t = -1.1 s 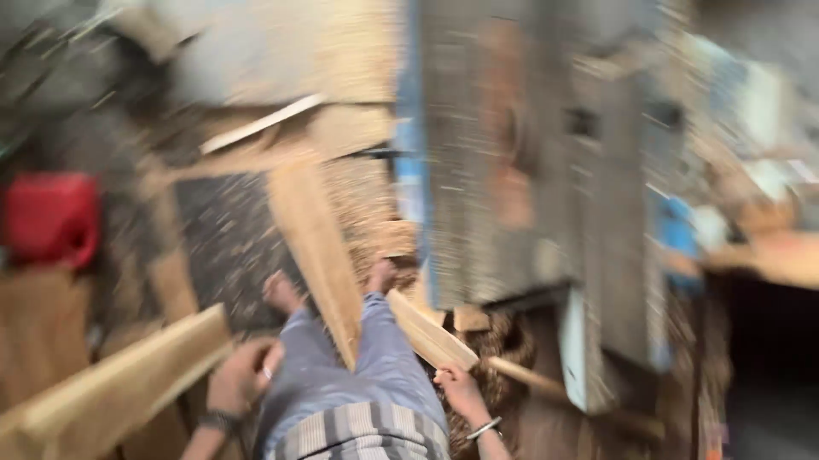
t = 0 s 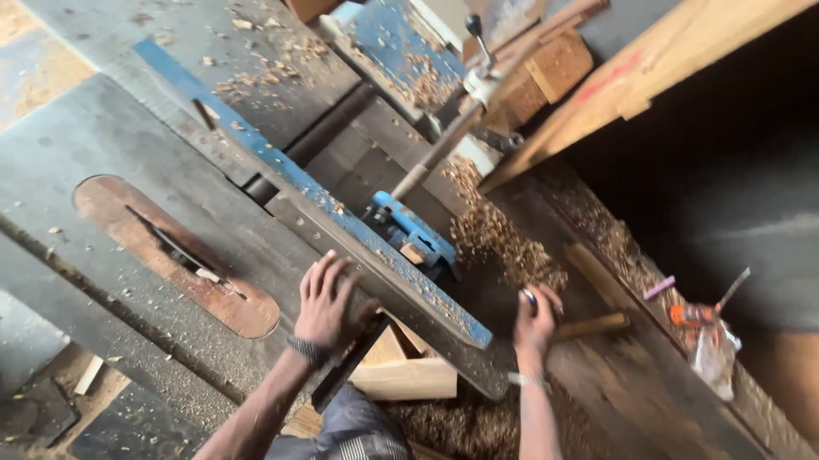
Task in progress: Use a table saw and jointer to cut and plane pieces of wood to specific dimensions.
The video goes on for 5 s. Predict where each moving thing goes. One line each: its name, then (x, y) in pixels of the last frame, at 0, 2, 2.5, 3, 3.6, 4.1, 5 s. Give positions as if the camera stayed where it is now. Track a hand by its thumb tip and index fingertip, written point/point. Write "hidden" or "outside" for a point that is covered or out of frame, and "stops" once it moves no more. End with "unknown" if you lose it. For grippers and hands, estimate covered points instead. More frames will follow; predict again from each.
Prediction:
blue and white tape measure: (527, 302) hidden outside (125, 420) (144, 394) (150, 385) (150, 384)
long blue metal saw fence: (314, 204) (314, 204) (314, 204) (347, 251) (347, 248) (340, 252) (343, 257)
right hand: (520, 300)/(525, 291) (480, 27)/(482, 59) (534, 143)/(537, 137) (398, 252)/(396, 245) (401, 243)/(400, 246) (393, 247)/(392, 249) (400, 258)/(398, 260)

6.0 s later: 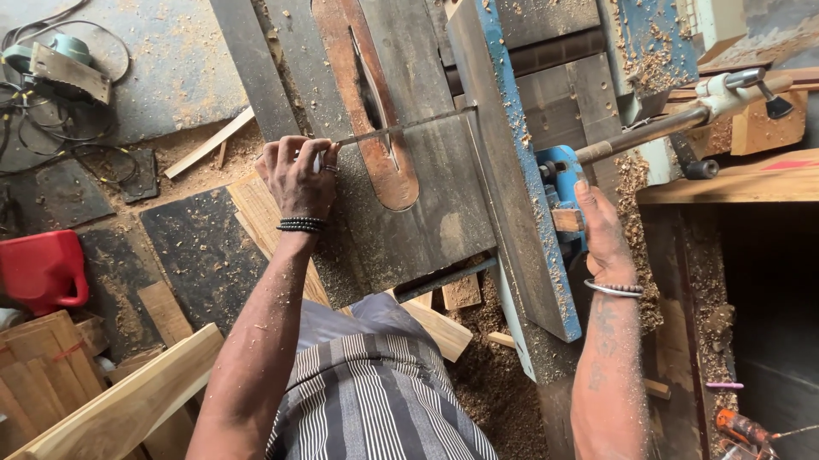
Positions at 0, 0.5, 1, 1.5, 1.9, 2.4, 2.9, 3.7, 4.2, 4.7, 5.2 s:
blue and white tape measure: (319, 158) (318, 160) (316, 161) (314, 160) (314, 161) (315, 160) (330, 232) hidden hidden hidden (380, 233)
left hand: (338, 147)/(327, 147) (337, 148)/(326, 148) (336, 148)/(326, 148) (335, 147)/(325, 148) (335, 148)/(324, 148) (335, 147)/(324, 147) (359, 238)/(339, 205) (777, 165)/outside (792, 92)/(792, 63) (790, 98)/outside (404, 253)/(397, 220)
right hand: (585, 186)/(567, 190) (582, 185)/(566, 192) (582, 185)/(565, 193) (579, 187)/(566, 197) (578, 187)/(565, 199) (580, 188)/(562, 197) (586, 189)/(567, 200) (577, 188)/(566, 206) (595, 182)/(587, 195) (601, 189)/(592, 199) (548, 259)/(537, 259)

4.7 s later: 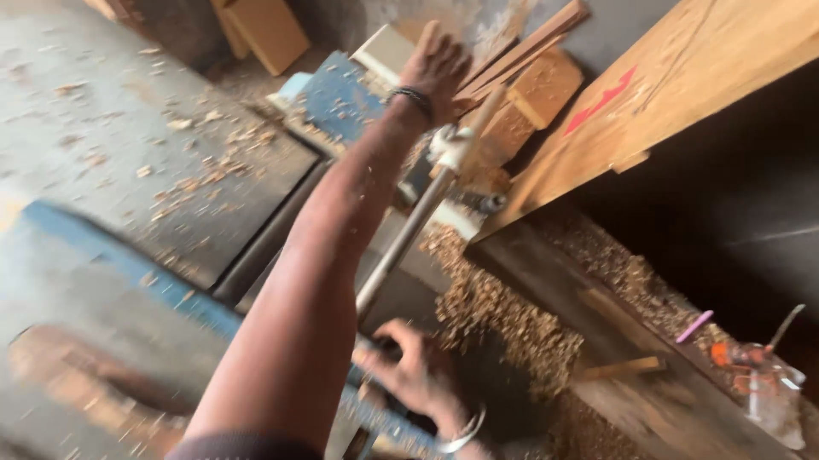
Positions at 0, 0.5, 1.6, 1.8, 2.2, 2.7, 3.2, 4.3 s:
left hand: (476, 103)/(469, 61) outside outside outside outside outside outside outside
right hand: (354, 360)/(377, 344) outside outside outside outside outside outside outside

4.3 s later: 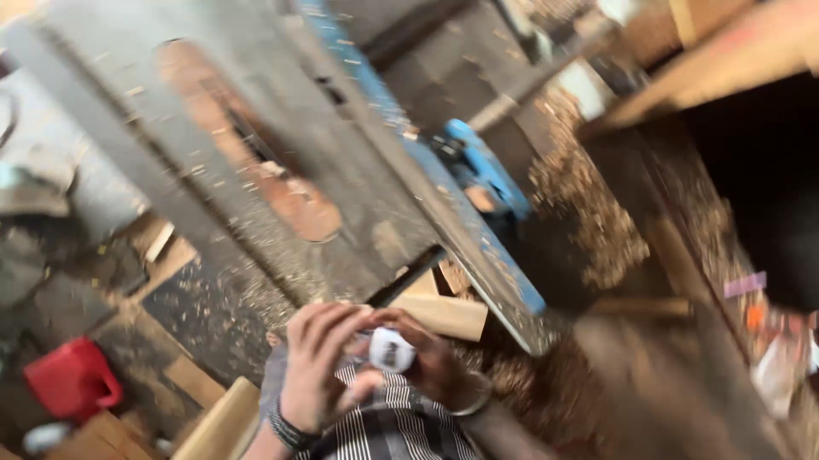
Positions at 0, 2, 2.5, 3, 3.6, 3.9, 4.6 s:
blue and white tape measure: (390, 350) (603, 251) stops
short wide wooden board: (442, 314) (454, 350) outside (451, 322) (422, 249) (422, 246) (424, 273)
right hand: (415, 322)/(375, 316) (446, 378)/(454, 372) outside (505, 431)/(499, 408) (466, 356)/(498, 330) (466, 349)/(499, 324) (472, 382)/(501, 353)

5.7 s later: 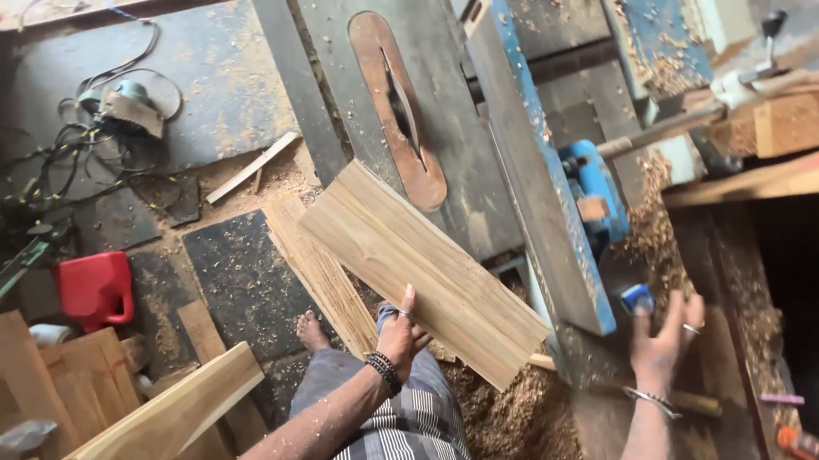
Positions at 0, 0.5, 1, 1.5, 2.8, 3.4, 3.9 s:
blue and white tape measure: (636, 300) (686, 348) (400, 286) (271, 340) (279, 327) stops
left hand: (405, 298)/(412, 309) (452, 321)/(453, 319) (425, 281)/(390, 238) (276, 308)/(267, 312) (280, 301)/(270, 302) stops
right hand: (643, 317)/(670, 298) (685, 319)/(659, 325) (411, 276)/(396, 255) (386, 213)/(386, 198) (366, 226)/(358, 207) (363, 175)/(362, 155) (353, 169)/(351, 155)

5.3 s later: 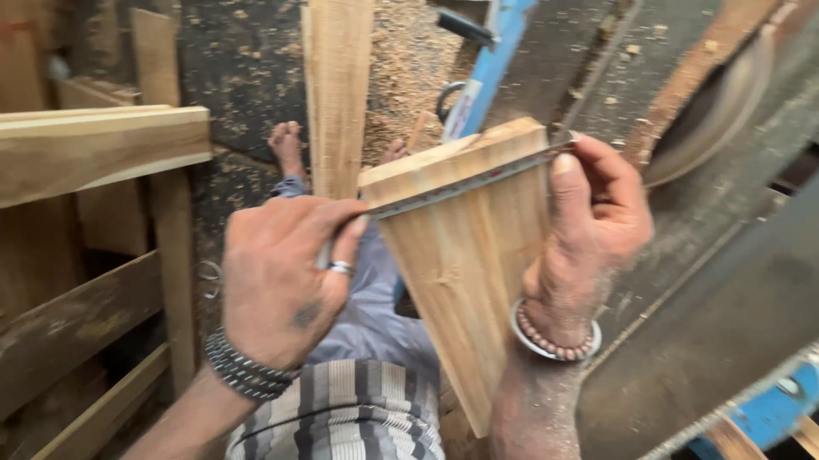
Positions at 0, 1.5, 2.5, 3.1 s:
blue and white tape measure: (330, 249) (343, 240) (361, 231) outside
short wide wooden board: (471, 262) (471, 262) (471, 262) (509, 259)
left hand: (360, 227)/(355, 213) (375, 221)/(370, 204) (399, 222)/(394, 192) (684, 391)/(712, 332)
right hand: (563, 159)/(581, 140) (575, 160)/(594, 146) (604, 194)/(624, 179) outside

